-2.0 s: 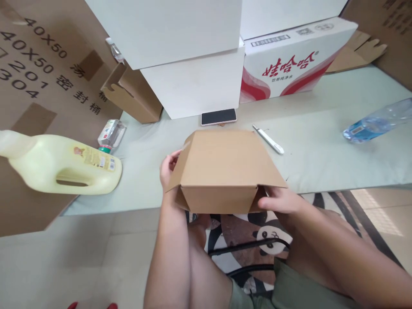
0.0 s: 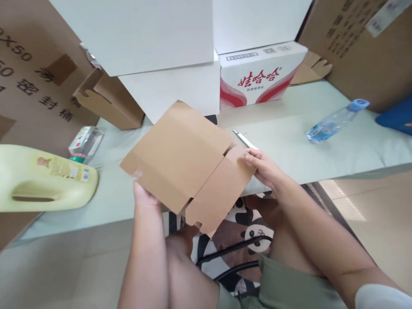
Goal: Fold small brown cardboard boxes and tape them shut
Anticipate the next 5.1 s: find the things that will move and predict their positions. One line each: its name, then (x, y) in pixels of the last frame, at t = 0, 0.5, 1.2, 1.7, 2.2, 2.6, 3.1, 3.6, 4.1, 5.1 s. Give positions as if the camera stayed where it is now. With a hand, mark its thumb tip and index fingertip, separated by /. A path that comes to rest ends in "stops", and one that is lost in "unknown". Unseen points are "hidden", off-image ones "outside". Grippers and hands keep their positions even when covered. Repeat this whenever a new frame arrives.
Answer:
small brown cardboard box: (188, 165) (310, 99) (312, 68) stops
small brown cardboard box: (109, 101) (109, 101) (109, 101) (109, 101) (114, 111) (161, 166) (206, 165) (210, 161) (210, 168) (224, 172)
left hand: (144, 160)/(156, 161) (164, 162)/(168, 154) (159, 157)/(164, 154) (121, 174)/(123, 173) (103, 183)/(106, 181) (79, 193)/(87, 184) (147, 163)/(156, 163) (152, 162)/(170, 175) (169, 166)/(174, 174) (190, 165)/(188, 163)
right hand: (245, 155)/(241, 156) (383, 107)/(385, 122) (305, 81)/(314, 83) (128, 131)/(123, 130) (102, 115)/(104, 117) (151, 159)/(161, 164) (227, 152)/(230, 140) (233, 155)/(233, 147) (245, 160)/(239, 151) (268, 162)/(259, 152)

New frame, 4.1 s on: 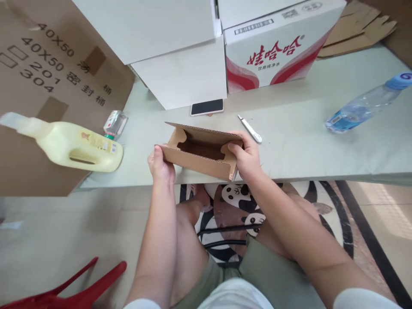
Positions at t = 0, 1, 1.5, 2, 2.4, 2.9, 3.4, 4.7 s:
small brown cardboard box: (202, 152) (217, 158) (212, 147) (222, 154) (225, 154) (240, 151) (245, 155) (243, 156)
white utility knife: (250, 129) (250, 129) (250, 129) (250, 129) (250, 129) (256, 127) (267, 124) (252, 137)
left hand: (155, 145)/(166, 153) (178, 146)/(180, 145) (189, 153)/(207, 155) (203, 161)/(203, 166) (200, 140)/(209, 131) (210, 144)/(220, 132) (223, 154)/(225, 139) (220, 158)/(223, 143)
right hand: (228, 146)/(225, 137) (252, 149)/(246, 139) (244, 162)/(247, 125) (241, 160)/(231, 155) (248, 144)/(236, 138) (261, 129)/(258, 122) (249, 127)/(253, 128) (242, 135)/(236, 139)

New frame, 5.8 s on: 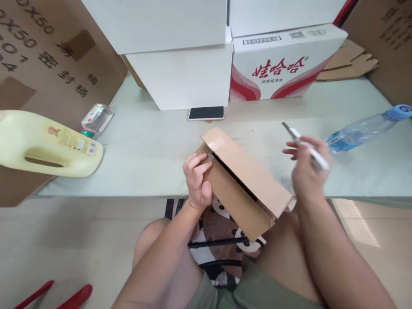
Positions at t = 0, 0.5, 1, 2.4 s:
small brown cardboard box: (241, 183) (219, 148) (219, 155) (235, 148)
left hand: (209, 182)/(215, 165) (174, 149)/(181, 141) (166, 151)/(182, 142) (203, 166)/(198, 170)
right hand: (305, 146)/(301, 139) (248, 172)/(240, 166) (241, 173)/(239, 174) (260, 170)/(249, 167)

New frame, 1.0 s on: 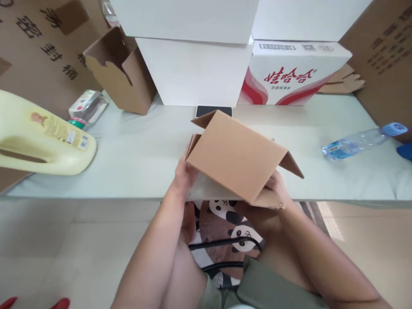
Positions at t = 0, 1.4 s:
small brown cardboard box: (239, 157) (252, 151)
left hand: (187, 150)/(200, 141) (222, 168)/(212, 171)
right hand: (261, 176)/(254, 176) (278, 174)/(262, 170)

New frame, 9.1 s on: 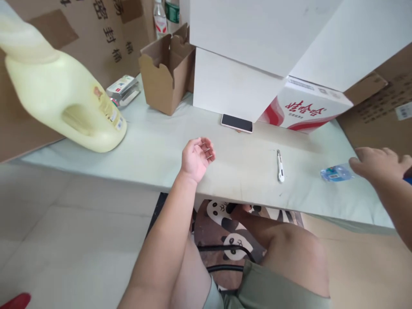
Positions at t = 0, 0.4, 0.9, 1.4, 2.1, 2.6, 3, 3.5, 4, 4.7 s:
small brown cardboard box: (165, 76) (165, 76) (155, 87) (229, 163) (250, 158) (234, 142) (253, 136) (246, 154) (233, 163) (236, 165)
left hand: (201, 138)/(206, 142) (190, 138)/(191, 142) (174, 140)/(172, 144) (172, 139)/(179, 126) (219, 142)/(217, 133) (193, 134)/(194, 129) (215, 139)/(224, 157) (220, 139)/(209, 130) (211, 140)/(208, 131) (212, 141)/(208, 132)
right hand: (344, 154)/(353, 154) (218, 121)/(213, 114) (167, 91)/(164, 91) (269, 164)/(282, 161) (270, 168)/(265, 166) (266, 164)/(246, 156) (273, 174)/(272, 149) (269, 167)/(255, 161) (269, 161)/(264, 155) (259, 165)/(257, 160)

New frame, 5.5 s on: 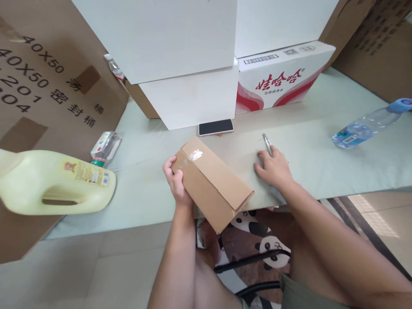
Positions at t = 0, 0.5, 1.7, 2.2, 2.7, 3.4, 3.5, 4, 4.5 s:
small brown cardboard box: (212, 184) (213, 184) (217, 182) (218, 184) (219, 183) (221, 182) (220, 184) (222, 180) (221, 180)
white utility knife: (268, 146) (255, 155) (256, 159) (249, 168) (242, 176) (201, 208) (174, 215) hidden (205, 174)
right hand: (256, 163)/(258, 155) (261, 162)/(252, 155) (267, 166)/(258, 142) unknown

